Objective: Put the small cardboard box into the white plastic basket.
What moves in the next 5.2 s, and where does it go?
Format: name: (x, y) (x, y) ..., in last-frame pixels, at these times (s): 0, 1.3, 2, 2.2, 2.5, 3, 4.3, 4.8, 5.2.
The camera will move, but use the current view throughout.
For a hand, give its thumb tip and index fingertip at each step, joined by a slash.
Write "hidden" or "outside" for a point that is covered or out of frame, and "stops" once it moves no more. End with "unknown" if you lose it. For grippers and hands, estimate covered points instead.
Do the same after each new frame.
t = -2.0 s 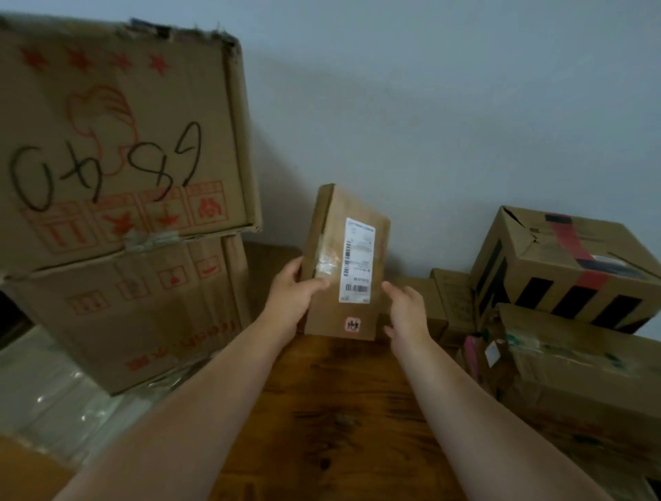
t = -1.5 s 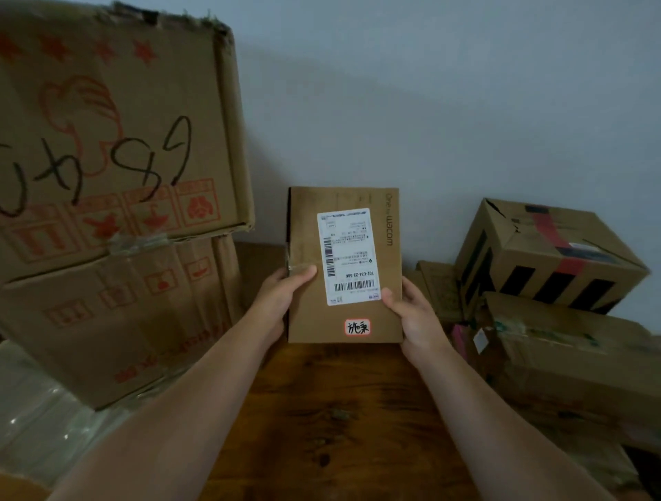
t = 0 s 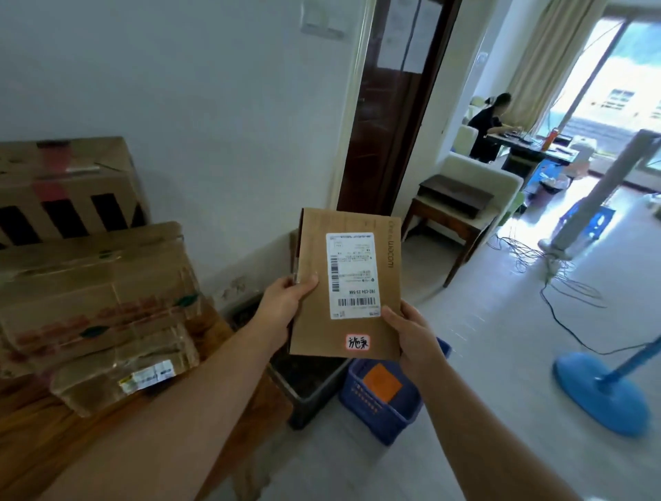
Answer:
flat Wacom cardboard box: (348, 284) (365, 263) (354, 273) (355, 274) (357, 270) (351, 269) stops
left hand: (318, 276)/(314, 278) (352, 264)/(348, 268) (343, 274)/(339, 284) (345, 274)/(335, 279) (342, 266)/(326, 274) (348, 220)/(331, 226) outside outside outside
right hand: (380, 312)/(379, 299) (383, 257)/(378, 252) (370, 266)/(367, 265) (369, 268)/(366, 266) (368, 263)/(365, 258) (373, 225)/(372, 219) (100, 292)/(90, 259) outside outside

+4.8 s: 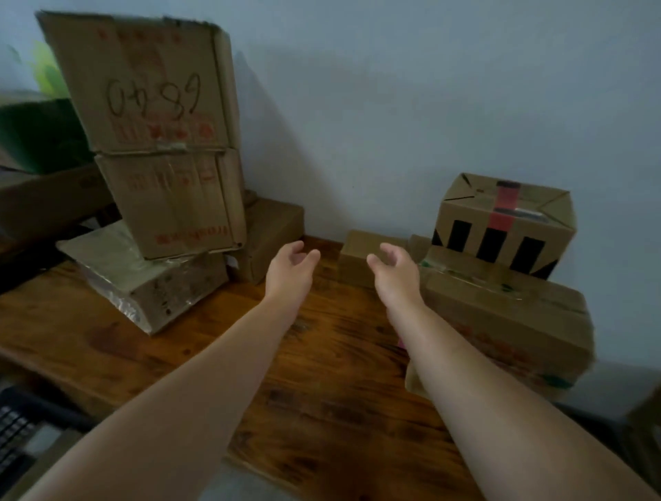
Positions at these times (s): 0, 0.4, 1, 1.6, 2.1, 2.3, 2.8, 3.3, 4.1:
small cardboard box with handwriting: (364, 258) (364, 258) (369, 254) (338, 244) (323, 244) (315, 248) (314, 253) (313, 261) outside
left hand: (315, 249)/(301, 238) (322, 233)/(315, 231) (343, 248)/(341, 246) (310, 224)/(313, 225) (299, 215)/(295, 224) (287, 200)/(294, 233) (288, 235)/(282, 236) (284, 238)/(289, 245) (434, 440)/(432, 428)
right hand: (371, 252)/(381, 240) (378, 248)/(396, 245) (381, 265)/(399, 256) (359, 243)/(377, 238) (340, 235)/(371, 231) (338, 228)/(351, 232) (338, 235)/(346, 242) (334, 254)/(347, 258) outside

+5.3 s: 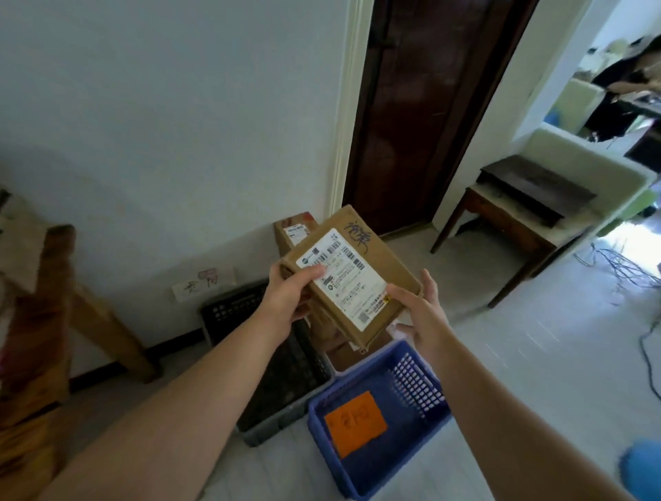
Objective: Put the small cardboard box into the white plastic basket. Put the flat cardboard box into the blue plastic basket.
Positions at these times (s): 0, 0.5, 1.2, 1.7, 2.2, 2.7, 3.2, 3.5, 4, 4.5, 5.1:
small cardboard box with handwriting: (351, 275) (372, 232) (376, 252) (368, 261) stops
left hand: (324, 267)/(301, 258) (350, 221)/(351, 225) (361, 247)/(358, 253) (356, 256)/(346, 263) (346, 258)/(336, 261) (340, 226)/(331, 227) (315, 216)/(302, 214) (288, 291)/(268, 282) outside outside outside
right hand: (381, 290)/(413, 271) (400, 234)/(398, 240) (394, 251)/(390, 249) (388, 258)/(384, 255) (387, 258)/(389, 250) (370, 227)/(372, 219) (355, 220)/(357, 209) (336, 277)/(333, 258) (67, 389)/(81, 342) outside outside

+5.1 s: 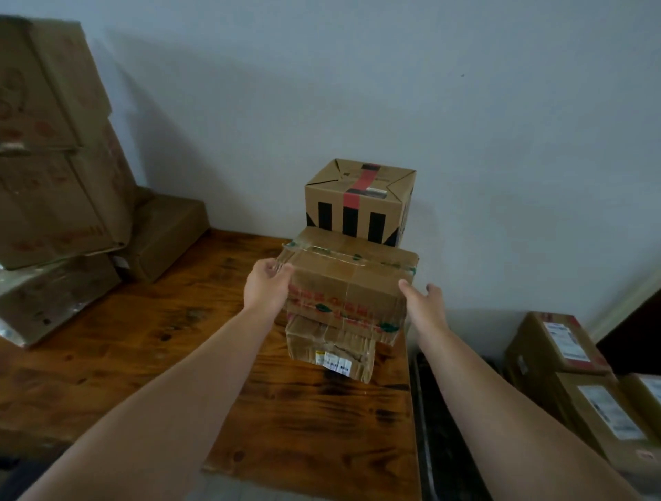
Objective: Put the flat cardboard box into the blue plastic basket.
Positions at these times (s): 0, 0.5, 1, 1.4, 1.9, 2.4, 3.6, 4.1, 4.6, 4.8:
cardboard box with green-printed tape: (346, 283) (355, 286) (341, 277) (338, 280) (338, 269) (336, 280) (378, 298) (531, 417) outside outside
left hand: (286, 260)/(274, 256) (295, 258)/(287, 262) (271, 271)/(265, 246) (269, 248)/(261, 228) (264, 228)/(266, 226) (250, 214)/(256, 225) (299, 232)/(313, 256) (444, 321)/(443, 342) outside outside
right hand: (402, 279)/(430, 283) (400, 279)/(406, 289) (380, 278)/(397, 272) (370, 293)/(404, 271) (397, 255)/(405, 253) (382, 277)/(404, 248) (442, 326)/(456, 320) outside outside outside

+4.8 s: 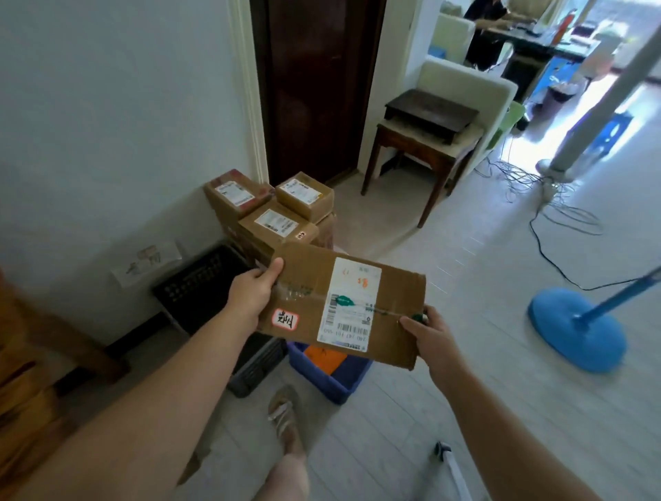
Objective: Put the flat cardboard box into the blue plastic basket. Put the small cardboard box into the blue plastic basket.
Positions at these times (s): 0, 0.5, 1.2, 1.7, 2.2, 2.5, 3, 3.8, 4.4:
cardboard box with green-printed tape: (343, 305) (346, 284) (333, 340) (333, 347) (333, 350) (333, 350) (330, 353) (332, 358) (332, 358)
left hand: (282, 257)/(285, 274) (318, 256)/(318, 262) (307, 314)/(302, 316) (312, 325)/(304, 321) (311, 329)/(308, 333) (309, 339)/(305, 337) (316, 335)/(322, 325) (326, 297)/(327, 295) (297, 274)/(297, 266)
right hand: (403, 317)/(407, 303) (380, 302)/(391, 300) (356, 353)/(362, 355) (353, 355)/(363, 369) (351, 360)/(360, 371) (352, 362)/(357, 369) (345, 350)/(342, 343) (363, 309)/(366, 308) (338, 274)/(336, 270)

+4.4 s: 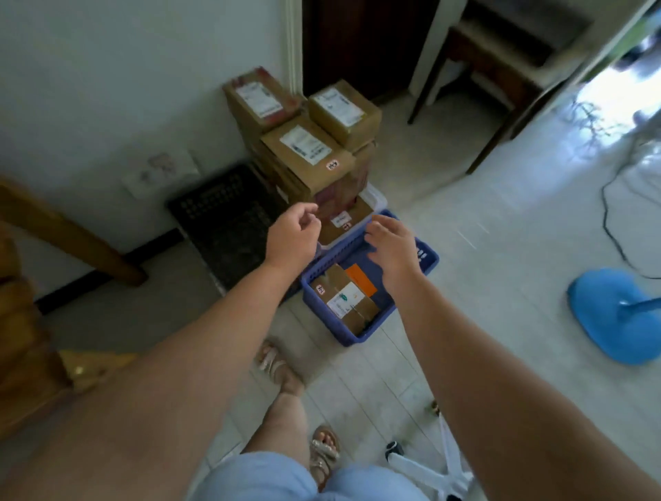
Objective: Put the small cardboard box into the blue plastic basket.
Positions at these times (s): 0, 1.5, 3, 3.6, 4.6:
left hand: (315, 215)/(317, 204) outside unknown
right hand: (370, 221)/(367, 215) outside unknown

